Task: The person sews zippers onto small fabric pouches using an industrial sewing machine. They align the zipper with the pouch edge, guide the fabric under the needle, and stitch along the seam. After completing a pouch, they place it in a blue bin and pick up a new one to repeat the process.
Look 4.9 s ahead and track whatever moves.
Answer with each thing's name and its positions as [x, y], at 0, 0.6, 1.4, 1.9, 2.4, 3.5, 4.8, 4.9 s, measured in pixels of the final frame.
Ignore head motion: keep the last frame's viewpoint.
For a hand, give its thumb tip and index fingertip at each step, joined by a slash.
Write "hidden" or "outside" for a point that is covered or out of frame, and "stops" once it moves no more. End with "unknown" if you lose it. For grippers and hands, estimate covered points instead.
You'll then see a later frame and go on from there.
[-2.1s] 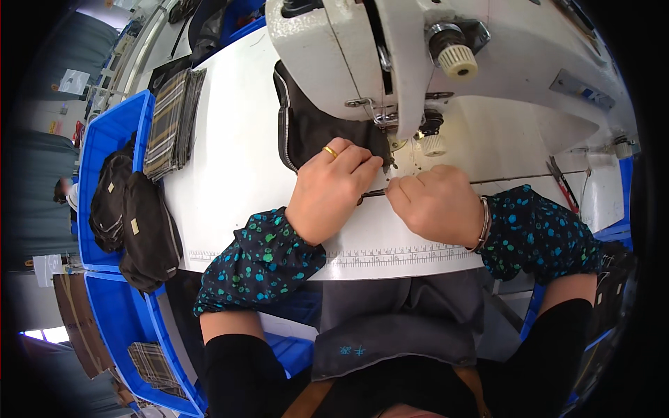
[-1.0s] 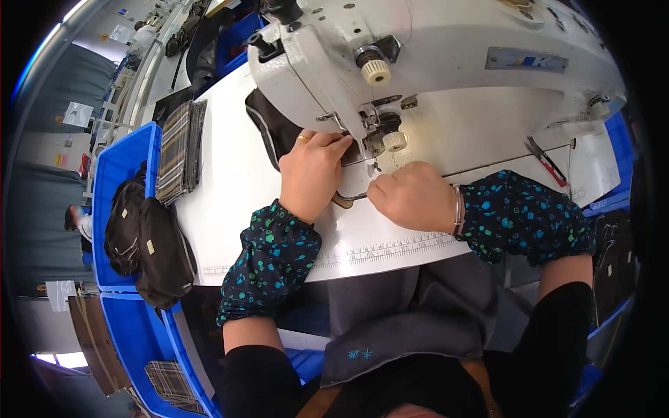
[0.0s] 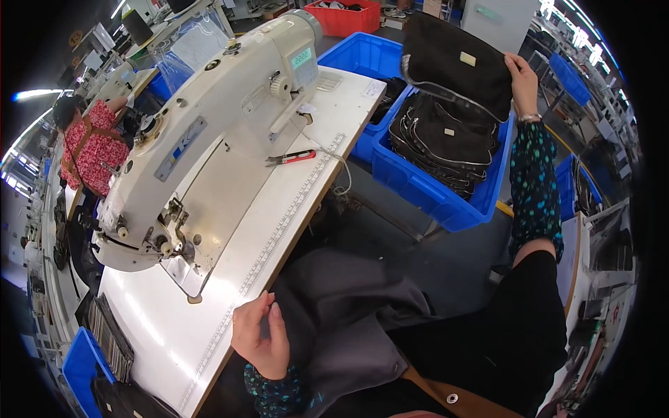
black zippered pouch: [457, 65] [296, 295] stops
plaid fabric panel: [107, 336] [107, 336] [107, 336] [107, 336] [141, 342] [185, 322] [176, 336] [176, 336]
black zippered pouch: [134, 403] [134, 403] [134, 403] [134, 403] [134, 403] outside [248, 381] [251, 383]
left hand: [271, 307]/[263, 294] [292, 417]/[292, 416] outside [123, 344]/[109, 344] [145, 330]/[151, 336] outside [229, 384]/[255, 380] [246, 379]/[266, 381]
right hand: [502, 58]/[501, 53] [378, 104]/[368, 94] [249, 256]/[233, 253] [249, 257]/[234, 256] [250, 255]/[237, 253] [237, 314]/[216, 303] [240, 356]/[250, 355] [246, 362]/[254, 359]

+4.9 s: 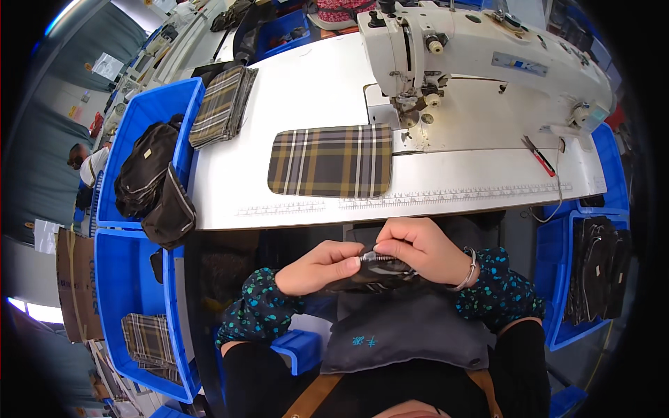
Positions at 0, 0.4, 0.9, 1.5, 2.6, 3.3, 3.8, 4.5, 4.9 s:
plaid fabric panel: [330, 161] [330, 161] [330, 161] [330, 161] [395, 143] [399, 187] stops
black zippered pouch: [376, 272] [379, 281] [390, 269] [311, 158] [342, 179] stops
left hand: [361, 260]/[363, 275] [373, 271]/[378, 276] [327, 289]/[334, 281] [242, 193]/[244, 174] [383, 146]/[371, 141] [385, 138]/[379, 135] [387, 135]/[380, 131] [386, 136]/[376, 135] [385, 132]/[375, 131]
right hand: [378, 247]/[382, 250] [385, 263]/[389, 262] [452, 236]/[450, 243] [391, 187]/[385, 180] [405, 198]/[400, 188] [408, 183]/[406, 171] [408, 177]/[413, 172] stops

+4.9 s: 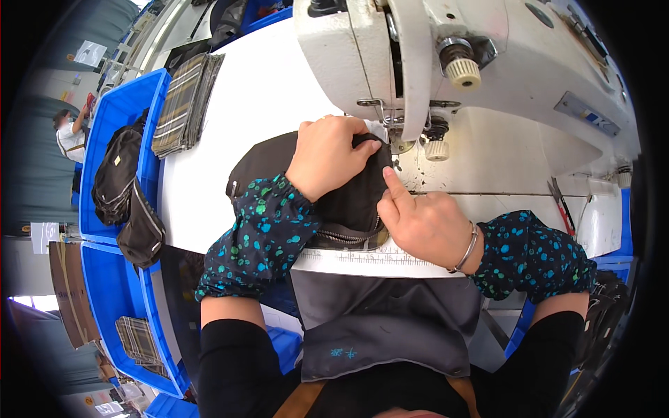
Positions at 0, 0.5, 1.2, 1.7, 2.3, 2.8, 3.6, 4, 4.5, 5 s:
plaid fabric panel: [374, 239] [361, 227] [356, 206] [262, 197] [265, 196] [271, 193] [276, 174] [265, 178] [260, 178] [271, 177]
black zippered pouch: [322, 196] [319, 178] [322, 163] [311, 149] [307, 150] [306, 145] [298, 131] [301, 135] [295, 133] [294, 131]
left hand: [372, 146]/[360, 143] [380, 131]/[378, 116] [362, 120]/[360, 103] [366, 200]/[382, 180] [371, 189]/[383, 180] [376, 187]/[387, 174] [381, 158]/[388, 144] [366, 173]/[379, 155] [354, 176]/[374, 151] [364, 171]/[381, 152]
right hand: [397, 207]/[404, 206] [400, 196]/[407, 194] [398, 184]/[402, 177] [401, 234]/[397, 217] [402, 221]/[400, 204] [402, 217]/[396, 193] [400, 196]/[398, 176] [398, 199]/[395, 184] stops

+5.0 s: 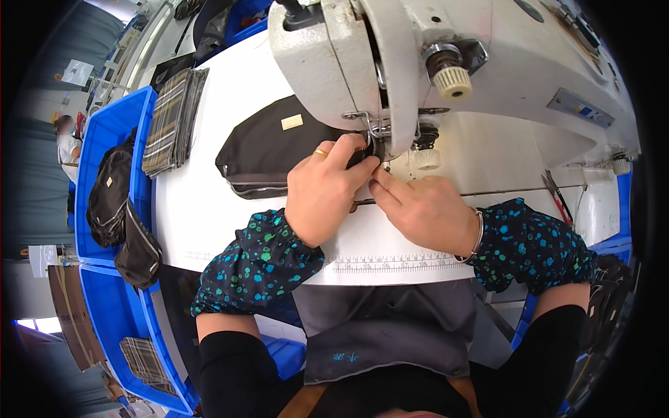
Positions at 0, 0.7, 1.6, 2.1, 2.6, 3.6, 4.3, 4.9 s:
plaid fabric panel: [261, 193] [258, 200] hidden hidden [364, 251] [355, 165] stops
black zippered pouch: [282, 144] [280, 150] [308, 213] [317, 220] [324, 216] [312, 196] [313, 193] [314, 174]
left hand: [355, 180]/[371, 160] [354, 179]/[369, 152] [360, 174]/[367, 154] [368, 181]/[371, 162] [345, 163]/[345, 151] [352, 220]/[363, 204] [361, 222]/[375, 203] [362, 183]/[375, 168]
right hand: [393, 206]/[386, 189] [391, 195]/[387, 181] [384, 210]/[377, 195] [391, 212]/[383, 195] [396, 199]/[396, 191] [392, 262]/[392, 249] [393, 259]/[393, 243] [394, 223]/[396, 204]

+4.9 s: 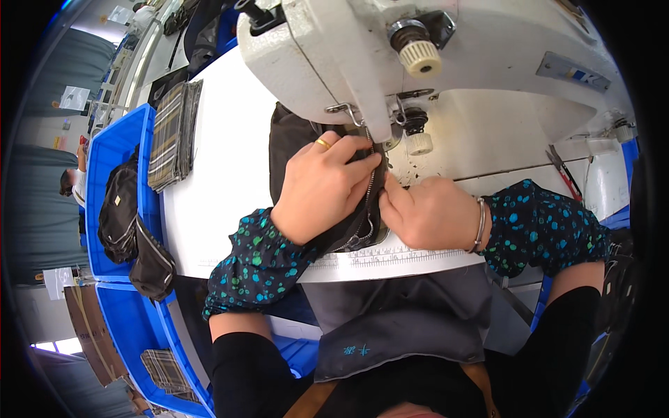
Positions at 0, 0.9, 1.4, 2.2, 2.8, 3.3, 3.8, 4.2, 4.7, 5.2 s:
plaid fabric panel: [358, 157] [359, 201] [360, 139] [361, 131] [360, 142] [358, 142] [360, 146] [361, 128] [358, 134] [362, 134]
black zippered pouch: [314, 172] [304, 149] [307, 156] [309, 137] [309, 134] [309, 143] [307, 143] [294, 120] stops
left hand: [363, 176]/[374, 160] [362, 161]/[374, 145] [356, 157]/[341, 143] [371, 186]/[387, 171] [366, 185]/[385, 170] [365, 208]/[380, 193] [363, 207]/[382, 193] [360, 166]/[373, 151] [358, 174]/[367, 152] [353, 178]/[371, 149]
right hand: [400, 214]/[399, 195] [391, 197]/[387, 180] [385, 182]/[387, 170] [404, 192]/[408, 191] [403, 194]/[410, 194] [409, 217]/[410, 214] [405, 220]/[403, 211] [396, 179]/[381, 160] stops

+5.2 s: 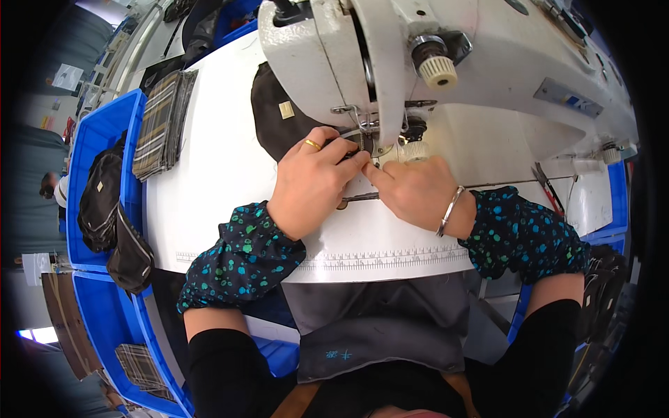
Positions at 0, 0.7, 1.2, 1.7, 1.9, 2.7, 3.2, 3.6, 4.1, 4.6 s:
plaid fabric panel: [353, 138] [322, 132] [325, 166] [346, 215] [344, 221] [356, 218] [357, 218] [349, 216] [355, 205] [354, 210]
black zippered pouch: [287, 119] [274, 149] [303, 180] [307, 179] [308, 176] [277, 172] stops
left hand: [341, 181]/[361, 153] [372, 174]/[366, 143] [321, 157]/[292, 133] [316, 141]/[266, 132] [296, 123]/[261, 108] [345, 189]/[366, 160] [354, 185]/[367, 155] [358, 180]/[365, 157] [355, 169]/[354, 162] [339, 190]/[366, 168]
right hand: [385, 184]/[371, 167] [386, 174]/[386, 168] [381, 191]/[366, 177] [376, 207]/[371, 194] [380, 212]/[375, 202] [380, 212]/[366, 191] [382, 211]/[371, 190] [374, 213]/[363, 192] [378, 201]/[377, 188] [380, 217]/[376, 199]

